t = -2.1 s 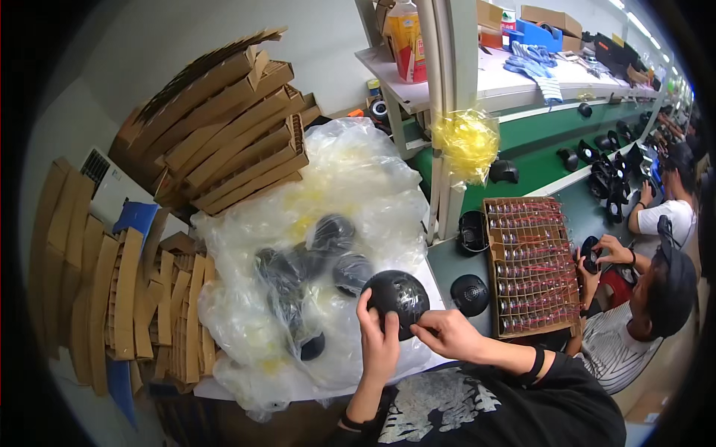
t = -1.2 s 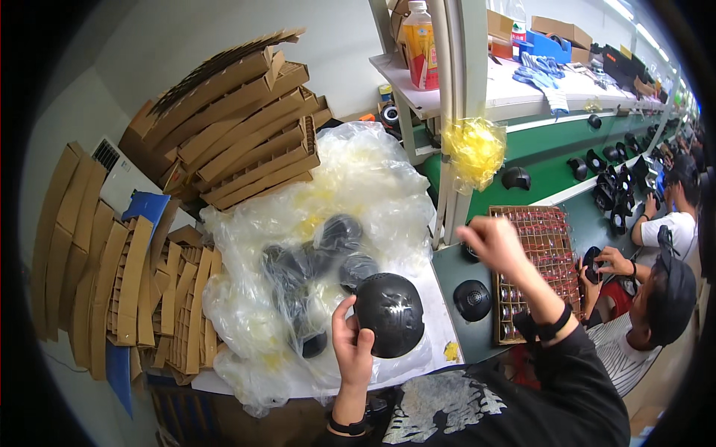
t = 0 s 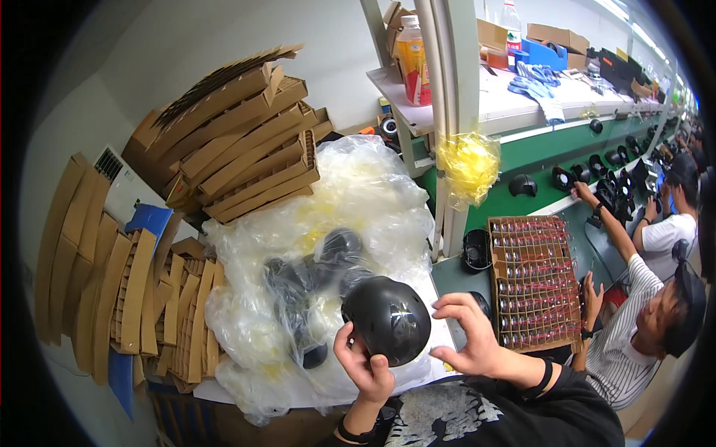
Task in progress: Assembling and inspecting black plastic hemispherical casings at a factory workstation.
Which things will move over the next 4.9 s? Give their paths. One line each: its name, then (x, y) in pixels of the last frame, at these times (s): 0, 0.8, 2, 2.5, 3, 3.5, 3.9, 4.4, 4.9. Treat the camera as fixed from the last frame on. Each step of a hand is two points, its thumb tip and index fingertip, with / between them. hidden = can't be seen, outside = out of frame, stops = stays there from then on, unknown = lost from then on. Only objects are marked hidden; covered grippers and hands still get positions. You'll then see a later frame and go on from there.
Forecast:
black plastic half casing: (369, 316) (377, 308) (392, 310) (411, 275) (457, 307) stops
black plastic half casing: (399, 322) (397, 297) (459, 301) (497, 308) (498, 284) (487, 284) (530, 211) (508, 202) hidden
left hand: (379, 356)/(340, 321) (373, 304)/(361, 288) (357, 297)/(375, 287) (392, 271)/(404, 260) (443, 288)/(451, 291) (468, 288)/(464, 282) (489, 250)/(484, 241) (481, 209)/(416, 168) (342, 355)/(336, 352)
right hand: (428, 351)/(440, 316) (414, 407)/(425, 399) (475, 293)/(467, 290) (502, 297)/(485, 307) (507, 281)/(491, 285) (502, 271)/(485, 280) (548, 207)/(534, 208) (519, 191)/(513, 198) (511, 210)/(505, 210)

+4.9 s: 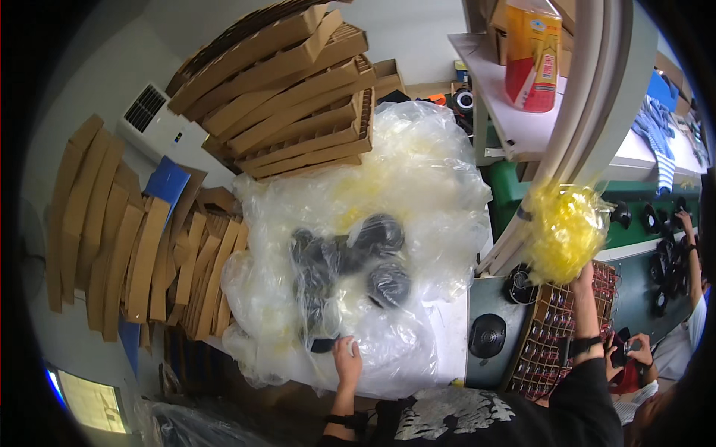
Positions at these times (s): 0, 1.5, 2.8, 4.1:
black plastic half casing: (327, 343) (419, 375) (424, 407) (495, 332)
black plastic half casing: (319, 345) (391, 385) (387, 438) (388, 366)
left hand: (356, 345)/(350, 340) (411, 399)/(386, 375) (384, 394)/(411, 357) (376, 319)/(376, 338)
right hand: (580, 244)/(574, 241) (426, 403)/(431, 410) (425, 444)/(416, 384) (458, 367)/(452, 330)

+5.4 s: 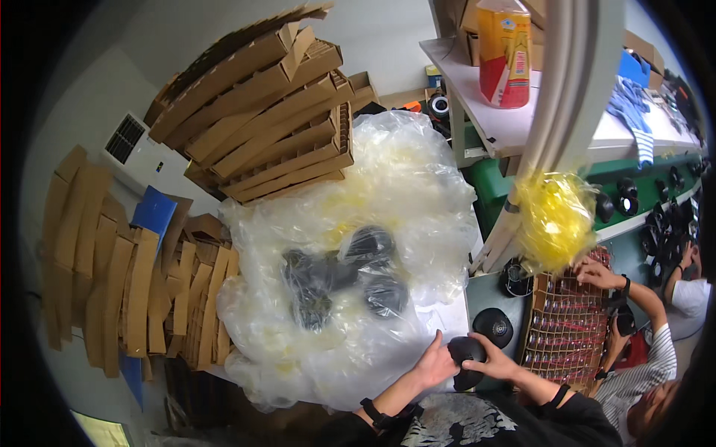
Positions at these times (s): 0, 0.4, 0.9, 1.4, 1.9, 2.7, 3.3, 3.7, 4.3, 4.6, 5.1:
black plastic half casing: (465, 360) (523, 273) (547, 218) (558, 234) (605, 331) stops
black plastic half casing: (390, 295) (390, 295) (390, 295) (372, 353) (401, 376) (410, 336) (427, 364) (399, 371) (426, 373) (430, 338) (424, 332)
black plastic half casing: (379, 298) (379, 298) (379, 298) (350, 350) (372, 377) (387, 335) (396, 373) (368, 376) (396, 381) (413, 362) (406, 348)
left hand: (438, 329)/(467, 339) (372, 342)/(372, 341) (396, 321)/(388, 302) (364, 373)/(338, 360) (419, 407)/(384, 398) (378, 337)/(364, 319) (368, 377)/(374, 329) (413, 403)/(370, 392) (433, 408)/(402, 389) (414, 364)/(396, 332) (402, 342)/(385, 314)
right hand: (466, 364)/(472, 334) (585, 304)/(589, 298) (555, 281)/(557, 277) (444, 370)/(453, 361) (422, 397)/(438, 394) (484, 340)/(496, 341) (428, 417)/(448, 354) (455, 390)/(460, 372) (440, 368)/(457, 365) (451, 347)/(466, 352) (500, 369)/(515, 380)

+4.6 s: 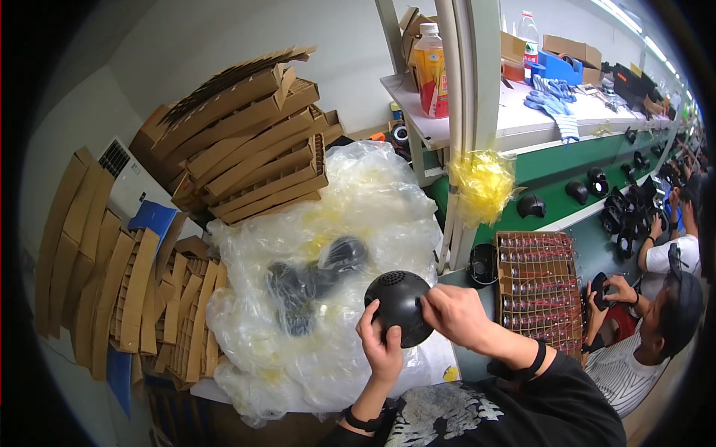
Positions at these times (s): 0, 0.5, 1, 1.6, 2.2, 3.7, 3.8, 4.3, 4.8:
black plastic half casing: (404, 298) (398, 297) (411, 326) (461, 300) (463, 313) (473, 322) stops
black plastic half casing: (392, 317) (385, 309) (391, 350) (397, 370) (373, 351) (455, 300) (455, 296) (470, 271) hidden
left hand: (394, 326)/(375, 302) (380, 310)/(363, 289) (370, 338)/(365, 310) (348, 337)/(369, 354) (354, 327)/(354, 340) (419, 286)/(435, 282) (426, 290)/(440, 285) (423, 289)/(440, 283) (376, 351)/(375, 351)
right hand: (422, 303)/(436, 306) (467, 307)/(483, 314) (471, 267)/(491, 225) (488, 286)/(460, 278) (458, 326)/(472, 288) (546, 261)/(543, 254) (532, 248)/(532, 239) (471, 294)/(476, 260) (513, 252)/(521, 237)

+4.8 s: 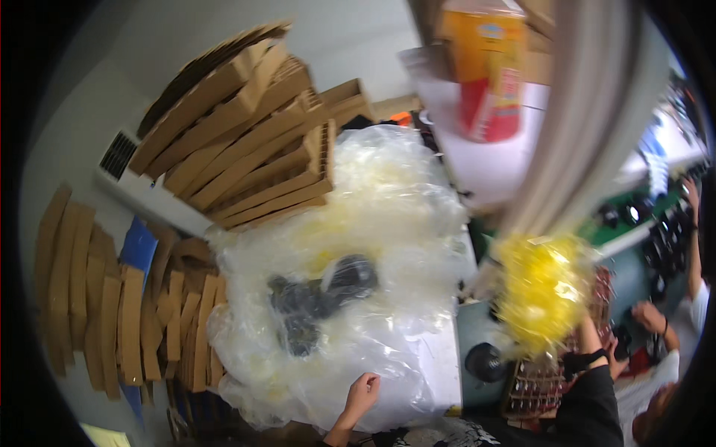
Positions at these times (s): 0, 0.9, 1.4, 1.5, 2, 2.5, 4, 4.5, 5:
black plastic half casing: (298, 339) (326, 357) (345, 404) (344, 411) (336, 426) (341, 423) (338, 435) outside outside
black plastic half casing: (305, 335) (340, 356) (373, 409) (373, 415) (368, 427) (372, 425) (366, 434) outside outside
left hand: (379, 381)/(378, 377) (327, 354)/(312, 346) (353, 418)/(342, 404) (359, 426)/(345, 413) (374, 439)/(354, 431) (367, 431)/(350, 419) (323, 440)/(321, 399) outside/(353, 412) outside/(329, 436)
right hand: (546, 280)/(558, 260) (532, 303)/(531, 311) (393, 441)/(410, 435) (390, 445)/(404, 439) (403, 433)/(403, 431) (391, 442)/(405, 436) (511, 327)/(526, 327) outside/(402, 415) outside

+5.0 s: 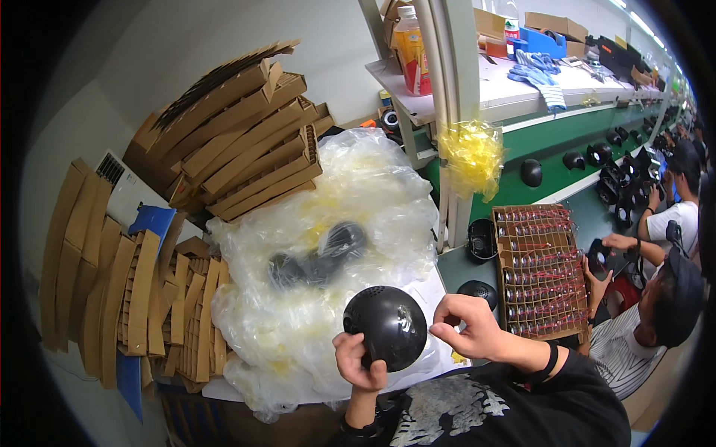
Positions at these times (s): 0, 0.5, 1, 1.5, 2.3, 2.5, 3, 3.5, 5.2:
black plastic half casing: (371, 325) (383, 327) (390, 322) (400, 358) (417, 404) (421, 408) (396, 383) (408, 366) (428, 326)
black plastic half casing: (399, 326) (405, 316) (413, 314) (428, 342) (446, 385) (452, 389) (465, 338) (449, 342) (505, 261)
left hand: (378, 361)/(352, 333) (396, 348)/(369, 320) (385, 329)/(367, 306) (378, 333)/(395, 311) (405, 370)/(421, 358) (406, 378)/(420, 365) (377, 365)/(385, 365) (406, 353)/(395, 359) (412, 312)/(417, 330)
right hand: (429, 331)/(440, 325) (419, 313)/(435, 315) (499, 218)/(497, 229) (457, 378)/(398, 284) (465, 397)/(431, 350) (469, 402)/(438, 358) (465, 360)/(466, 313) (451, 366)/(449, 320) (521, 241)/(490, 238)

